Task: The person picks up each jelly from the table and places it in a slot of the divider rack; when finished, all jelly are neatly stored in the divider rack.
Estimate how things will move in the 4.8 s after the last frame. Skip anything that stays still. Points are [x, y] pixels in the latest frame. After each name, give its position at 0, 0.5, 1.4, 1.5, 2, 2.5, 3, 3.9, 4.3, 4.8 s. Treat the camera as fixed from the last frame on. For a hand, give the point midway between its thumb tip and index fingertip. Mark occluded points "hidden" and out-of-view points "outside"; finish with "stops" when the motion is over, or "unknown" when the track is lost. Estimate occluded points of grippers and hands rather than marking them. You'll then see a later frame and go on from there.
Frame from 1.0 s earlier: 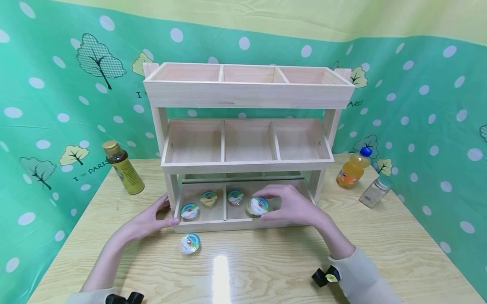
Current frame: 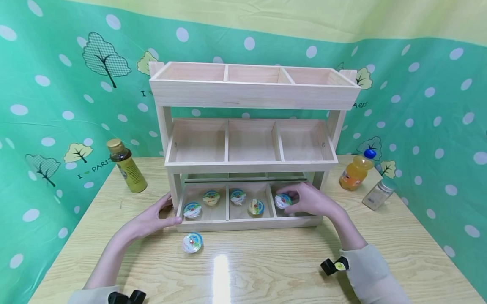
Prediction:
small jelly cup with blue and white lid: [193, 243] [193, 243] [193, 243] [193, 243] [193, 243] [193, 243] [193, 243] [193, 243] [193, 243] [201, 238]
right hand: [278, 204] [278, 210] [278, 206] [277, 201] [251, 193] [209, 203] [185, 230] [182, 245] [185, 247] [194, 241]

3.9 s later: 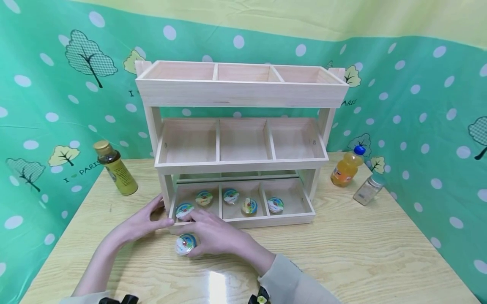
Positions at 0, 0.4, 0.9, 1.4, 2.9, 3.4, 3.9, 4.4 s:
small jelly cup with blue and white lid: [186, 244] [186, 245] [194, 239] [214, 222] [284, 184] [286, 190] stops
right hand: [174, 247] [177, 249] [186, 242] [207, 226] [280, 185] [281, 191] stops

